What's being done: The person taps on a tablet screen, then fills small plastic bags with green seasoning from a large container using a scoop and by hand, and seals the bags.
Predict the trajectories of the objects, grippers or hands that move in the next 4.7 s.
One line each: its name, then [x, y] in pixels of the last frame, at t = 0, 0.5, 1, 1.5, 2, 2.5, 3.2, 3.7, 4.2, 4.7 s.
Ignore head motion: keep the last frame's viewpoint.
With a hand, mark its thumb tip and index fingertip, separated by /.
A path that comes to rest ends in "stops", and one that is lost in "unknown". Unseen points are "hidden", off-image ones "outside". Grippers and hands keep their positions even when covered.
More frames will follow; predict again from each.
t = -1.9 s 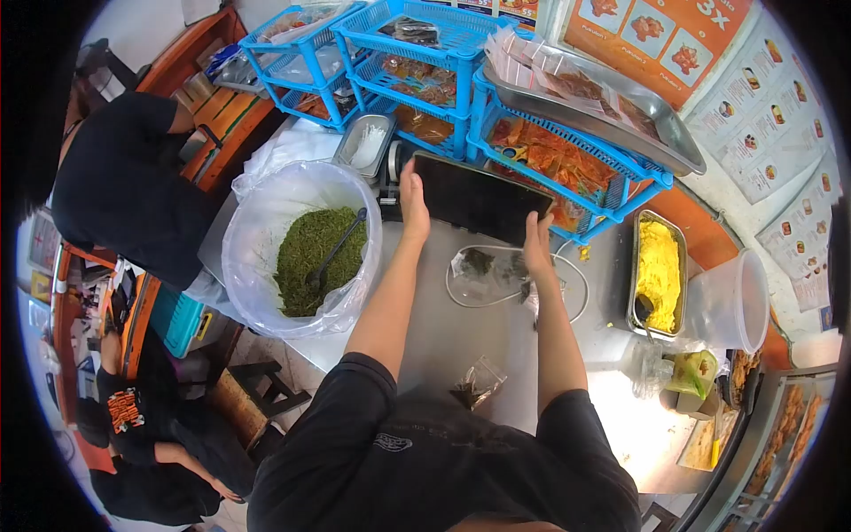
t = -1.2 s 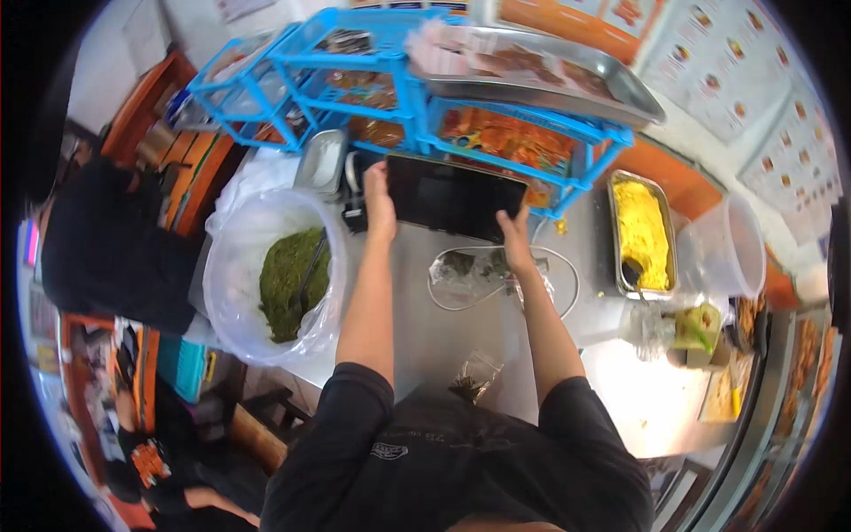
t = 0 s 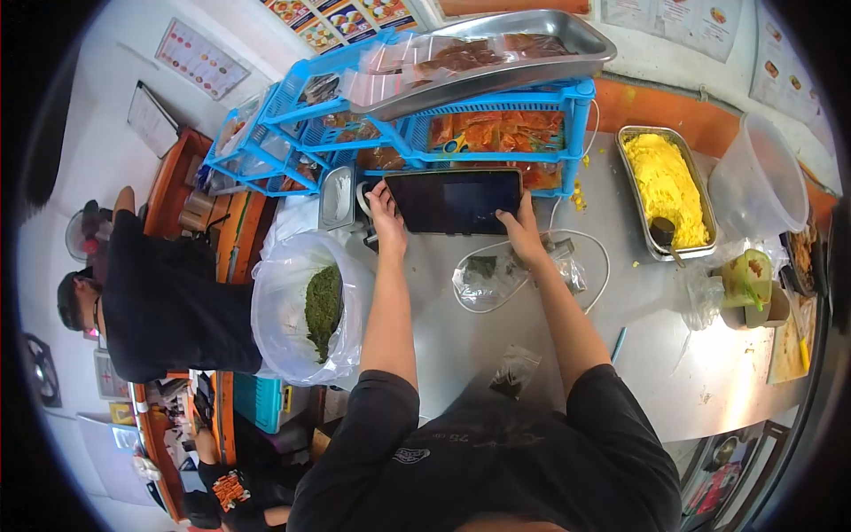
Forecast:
left hand: [366, 193]/[385, 180] [403, 236]/[399, 228] [435, 289]/[418, 271] [440, 297]/[426, 278] [500, 318]/[505, 283] [461, 334]/[446, 305] [446, 329]/[428, 307] [444, 328]/[428, 307] unknown
right hand: [499, 211]/[510, 187] [478, 246]/[472, 218] [473, 237]/[452, 215] [475, 256]/[484, 262] [525, 308]/[515, 270] [523, 273]/[521, 265] [491, 281]/[492, 272] [471, 257]/[476, 221] [477, 225]/[488, 205] [474, 229]/[477, 213]

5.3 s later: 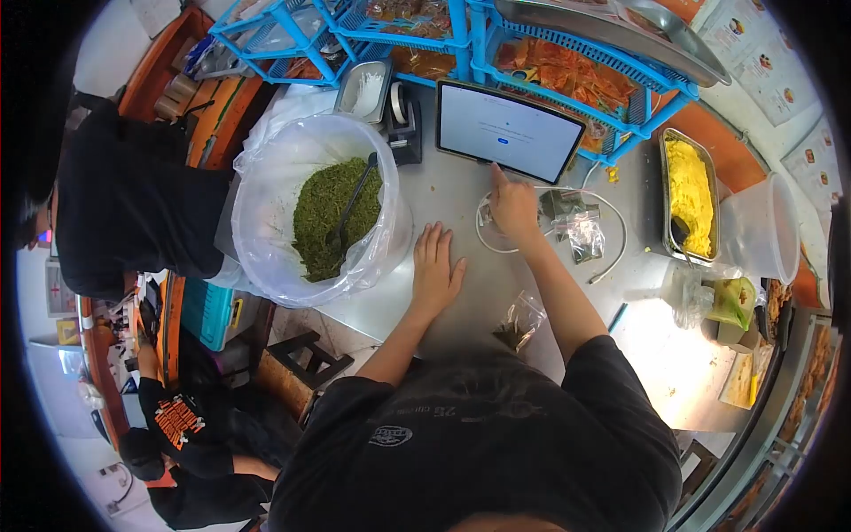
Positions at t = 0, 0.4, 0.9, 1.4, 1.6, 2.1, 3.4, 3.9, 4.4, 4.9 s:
left hand: [462, 260]/[449, 232] [462, 260]/[449, 232] [462, 260]/[449, 232] [462, 260]/[449, 232] [462, 259]/[448, 231] [464, 260]/[449, 233] [463, 260]/[449, 232] [464, 263]/[452, 236] [475, 309]/[479, 291] [471, 340]/[479, 324]
right hand: [494, 192]/[496, 167] [469, 184]/[465, 156] [443, 175]/[456, 141] [449, 181]/[450, 150] [454, 174]/[457, 142] [460, 175]/[464, 142] [514, 212]/[519, 208] [575, 225]/[577, 222] [504, 237]/[503, 225] [532, 319]/[542, 301]

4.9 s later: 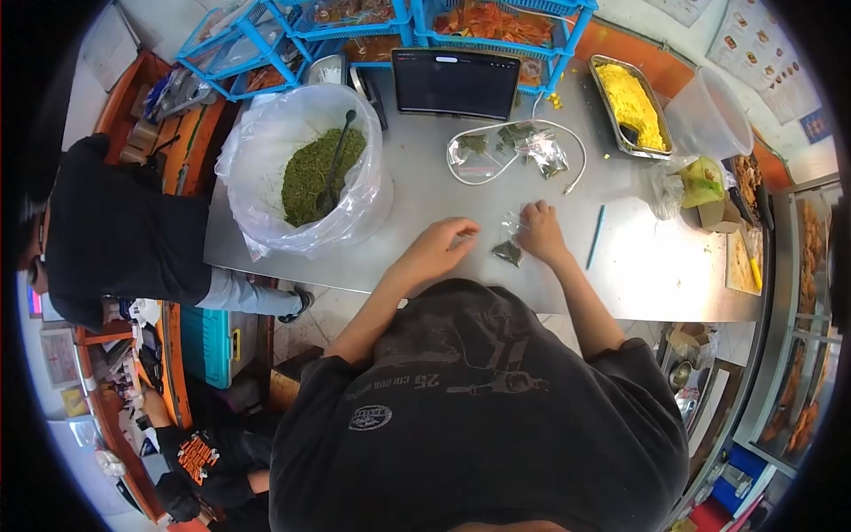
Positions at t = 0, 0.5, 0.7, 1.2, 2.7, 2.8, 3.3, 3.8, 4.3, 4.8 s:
large plastic tub of green seasoning: [306, 169] [311, 167] [326, 172] [407, 193] stops
small clear zip bag: [509, 242] [509, 230] [512, 179] [354, 215] [360, 199] [378, 203] [376, 200] [442, 207] [521, 174] [564, 157]
left hand: [472, 243]/[475, 230] [237, 189]/[235, 171] [245, 206]/[244, 182] [325, 202]/[322, 185] [314, 184]/[316, 186] [342, 189]/[342, 191] [345, 188]/[344, 190] [399, 191]/[378, 158] [279, 212]/[267, 207] [255, 187]/[257, 184]
right hand: [522, 235]/[526, 217] [513, 223]/[514, 221] [516, 186]/[515, 189] [377, 188]/[380, 186] [479, 123]/[471, 91] [474, 119]/[462, 82] [468, 133]/[462, 120] [440, 215]/[437, 201] [556, 90]/[562, 87] [613, 156]/[616, 166]

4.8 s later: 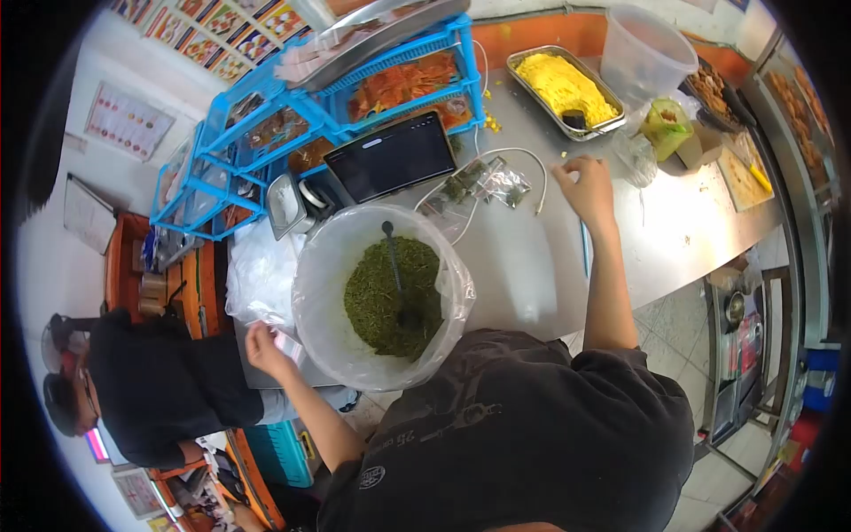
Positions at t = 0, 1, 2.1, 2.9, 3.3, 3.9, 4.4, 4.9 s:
black plastic scoop: [398, 275] [398, 275] [398, 275] [398, 275] [398, 275] [394, 246] [366, 256] [354, 261]
small clear zip bag: [275, 335] [348, 308] [345, 322] [323, 347] [324, 347] [283, 347] [277, 355] [276, 356]
left hand: [261, 325]/[262, 322] [332, 308]/[331, 321] [354, 352]/[355, 356] [353, 337]/[308, 329] [355, 333]/[304, 330] [293, 339]/[272, 324] [278, 348]/[265, 330] [275, 350]/[264, 332]
right hand: [556, 165]/[564, 171] [404, 227]/[409, 219] [364, 350]/[373, 352] [343, 365]/[321, 358] [346, 371]/[341, 361] [405, 294]/[402, 294] [360, 296]/[358, 293] [360, 288]/[367, 285]

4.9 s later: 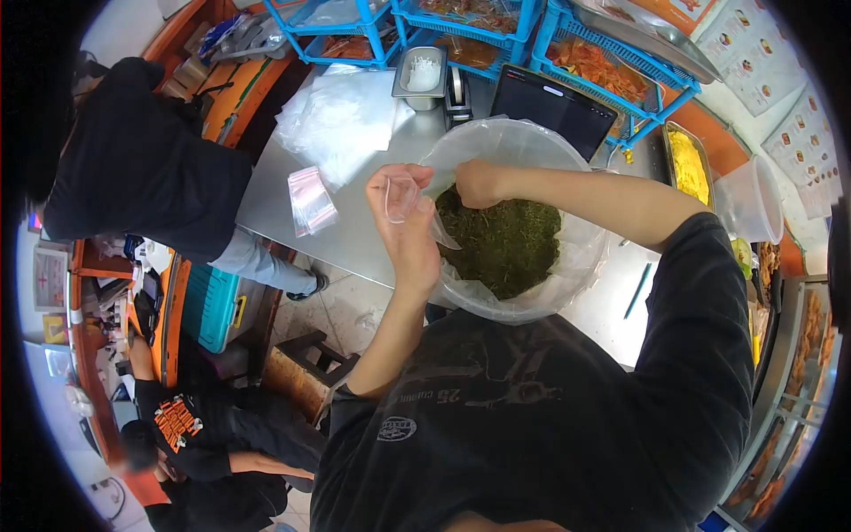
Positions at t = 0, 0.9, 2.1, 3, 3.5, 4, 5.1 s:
black plastic scoop: [526, 172] [551, 163] [600, 238] hidden hidden hidden [549, 267]
small clear zip bag: [407, 203] [482, 202] [492, 224] [517, 237] [520, 251] [583, 191] hidden
left hand: [424, 196]/[404, 166] [503, 226]/[496, 186] [518, 245]/[485, 190] [490, 217]/[489, 205] [502, 226]/[506, 222] [351, 158]/[348, 150] [522, 217]/[500, 226]
right hand: [472, 197]/[476, 199] [574, 168]/[557, 178] [521, 242]/[510, 233] [546, 235]/[548, 230] [545, 239]/[549, 236] [605, 199]/[606, 199] [549, 232]/[541, 232]

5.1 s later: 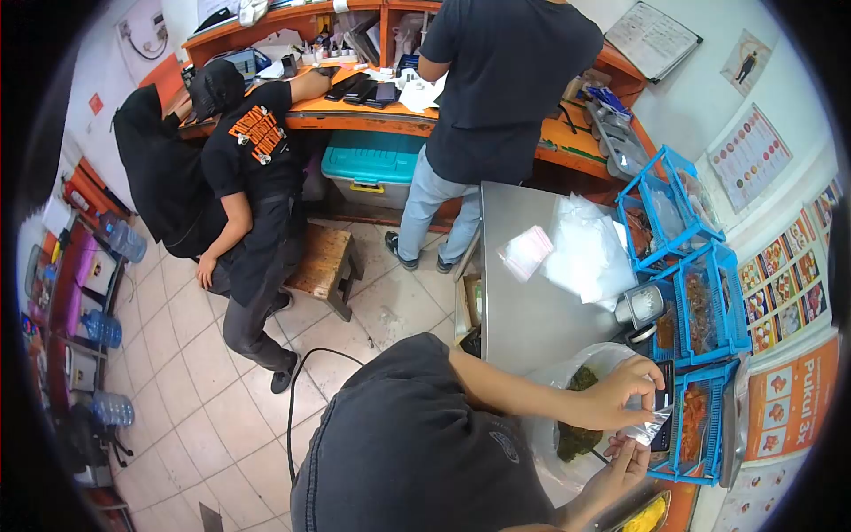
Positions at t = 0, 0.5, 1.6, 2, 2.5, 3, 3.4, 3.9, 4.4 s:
black plastic scoop: [598, 455] [598, 455] [598, 455] [598, 455] [598, 455] [582, 439] [573, 429] [607, 400] [606, 409]
small clear zip bag: [644, 430] [630, 426] [601, 451] [613, 448] [628, 441] [645, 414] [621, 370] [623, 365] [621, 362]
left hand: [645, 420]/[636, 413] [636, 419]/[628, 411] [602, 443]/[596, 436] [592, 459]/[648, 422] [609, 436]/[642, 411] [627, 419]/[650, 386] [632, 373]/[638, 361] [630, 374]/[637, 347] [627, 372]/[638, 347]
right hand: [631, 440]/[626, 437] [626, 440]/[621, 439] [607, 443]/[598, 455] [616, 445]/[605, 461] [629, 441]/[632, 438] [640, 440]/[646, 428] [586, 450]/[592, 446] [595, 402]/[595, 402] [594, 415]/[594, 413]

